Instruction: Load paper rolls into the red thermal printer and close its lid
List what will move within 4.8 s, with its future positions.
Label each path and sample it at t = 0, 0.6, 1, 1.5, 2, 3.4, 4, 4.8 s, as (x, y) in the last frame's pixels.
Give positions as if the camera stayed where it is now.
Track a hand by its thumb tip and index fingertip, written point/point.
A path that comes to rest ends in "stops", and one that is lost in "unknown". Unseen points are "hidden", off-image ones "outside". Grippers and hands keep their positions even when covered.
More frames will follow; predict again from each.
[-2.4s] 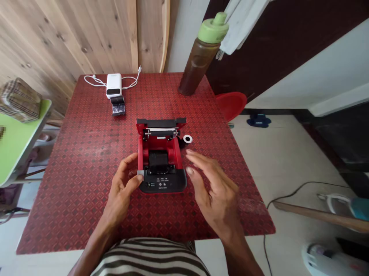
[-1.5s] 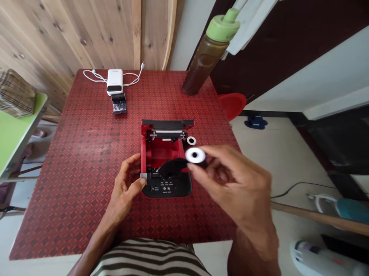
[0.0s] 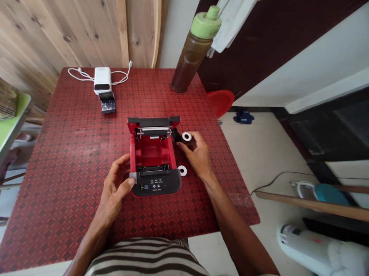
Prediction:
black lid of red thermal printer: (154, 125) (154, 125) (154, 125) (154, 125) (154, 125) (156, 138) (152, 147) (154, 125)
black paper roll with white end: (184, 137) (168, 167) (147, 157) (147, 155) (148, 153) (154, 165) hidden hidden
left hand: (133, 174)/(132, 156) (135, 174)/(132, 156) (136, 175)/(133, 157) (136, 175)/(134, 157) (136, 174)/(134, 157) (136, 127)/(136, 138) (142, 159)/(135, 141) (135, 174)/(132, 152)
right hand: (177, 142)/(182, 138) (175, 176)/(168, 169) (156, 162)/(150, 157) (155, 155)/(149, 156) (153, 153)/(149, 153) (168, 177)/(158, 180) (168, 172)/(160, 164) (179, 188)/(182, 170)

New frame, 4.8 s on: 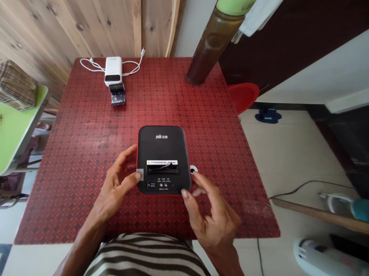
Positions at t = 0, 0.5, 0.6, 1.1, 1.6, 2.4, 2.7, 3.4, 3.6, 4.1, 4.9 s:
black paper roll with white end: (193, 169) (193, 169) (193, 169) (193, 169) (193, 169) (193, 169) (193, 169) (195, 173) (196, 174) (197, 197) (154, 152)
black paper roll with white end: hidden hidden hidden (159, 157) (155, 151) (218, 125) (190, 141) stops
right hand: (188, 189)/(192, 171) (186, 189)/(190, 171) (185, 188)/(191, 172) (195, 167)/(187, 158) (157, 149)/(153, 150) (208, 127)/(220, 126) (182, 145)/(189, 142) (191, 180)/(194, 166) (187, 173)/(190, 168) (188, 187)/(191, 166) (162, 149)/(155, 152)

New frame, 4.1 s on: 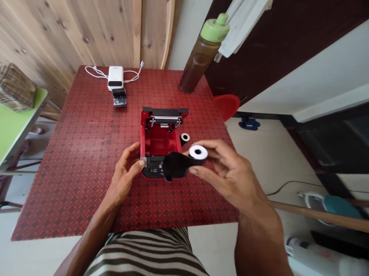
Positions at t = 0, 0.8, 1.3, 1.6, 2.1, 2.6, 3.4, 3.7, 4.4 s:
black lid of red thermal printer: (164, 115) (164, 115) (164, 115) (164, 115) (164, 115) (166, 128) (164, 135) (165, 114) (165, 114)
black paper roll with white end: (195, 155) (155, 144) (155, 142) (155, 142) (160, 142) (164, 153) hidden hidden (161, 147)
left hand: (144, 158)/(141, 144) (146, 158)/(143, 144) (145, 158)/(141, 143) (145, 157)/(142, 144) (135, 142)/(132, 132) (147, 127)/(144, 135) (148, 146)/(143, 133) (140, 154)/(140, 141) (147, 155)/(143, 142)
right hand: (186, 166)/(188, 149) (161, 143)/(155, 147) (163, 143)/(151, 145) (162, 148)/(148, 148) (164, 153)/(160, 159) (172, 165)/(162, 164) (171, 159)/(167, 145) (183, 170)/(192, 149) (178, 176)/(189, 154)

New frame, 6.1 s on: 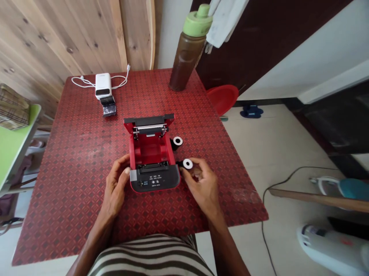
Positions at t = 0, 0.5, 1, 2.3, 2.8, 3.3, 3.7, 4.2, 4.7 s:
black lid of red thermal printer: (149, 124) (149, 124) (149, 124) (149, 124) (149, 124) (149, 124) (150, 123) (153, 135) (151, 146)
black paper roll with white end: (177, 142) (177, 142) (185, 140) (147, 153) (147, 151) (149, 151) (149, 152) (150, 160) hidden
left hand: (130, 166)/(132, 155) (130, 166)/(132, 155) (130, 166)/(132, 156) (131, 166)/(134, 157) (131, 166)/(134, 157) (120, 132)/(118, 121) (126, 123)/(135, 122) (126, 129)/(136, 134) (138, 160)/(125, 132)
right hand: (181, 167)/(185, 163) (195, 168)/(187, 157) (180, 145)/(180, 141) (151, 149)/(150, 152) (147, 172)/(139, 166) (152, 164)/(149, 176) (153, 161)/(151, 174) (158, 175)/(145, 177) (159, 177)/(146, 172)

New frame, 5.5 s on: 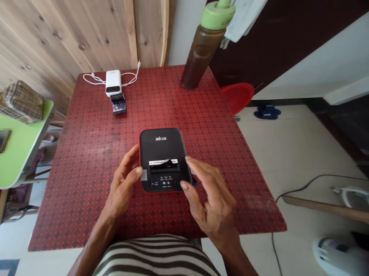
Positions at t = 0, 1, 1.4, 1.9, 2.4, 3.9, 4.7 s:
black paper roll with white end: (193, 169) (193, 169) (193, 169) (193, 169) (193, 169) (193, 169) (208, 165)
black paper roll with white end: hidden hidden (160, 156) (155, 153) (153, 150) (184, 139) (184, 138)
right hand: (184, 180)/(182, 161) (182, 181)/(192, 161) (186, 175)/(188, 159) (157, 146)/(151, 148) (157, 149)/(153, 150) (180, 146)/(178, 137) (201, 168)/(197, 158)

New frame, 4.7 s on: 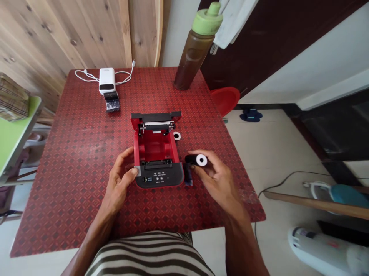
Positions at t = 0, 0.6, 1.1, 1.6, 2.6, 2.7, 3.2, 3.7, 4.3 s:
black lid of red thermal printer: (156, 120) (156, 120) (156, 120) (156, 120) (157, 125) (157, 126) (156, 142) stops
black paper roll with white end: (198, 160) (151, 145) (148, 149) (149, 151) (153, 152) (153, 152) hidden hidden hidden
right hand: (192, 164)/(188, 155) (161, 146)/(153, 146) (157, 149)/(152, 153) (156, 149)/(147, 151) (164, 165)/(159, 172) (166, 167)/(160, 172) (165, 168)/(162, 169) (167, 171)/(163, 164) (167, 184)/(179, 160)

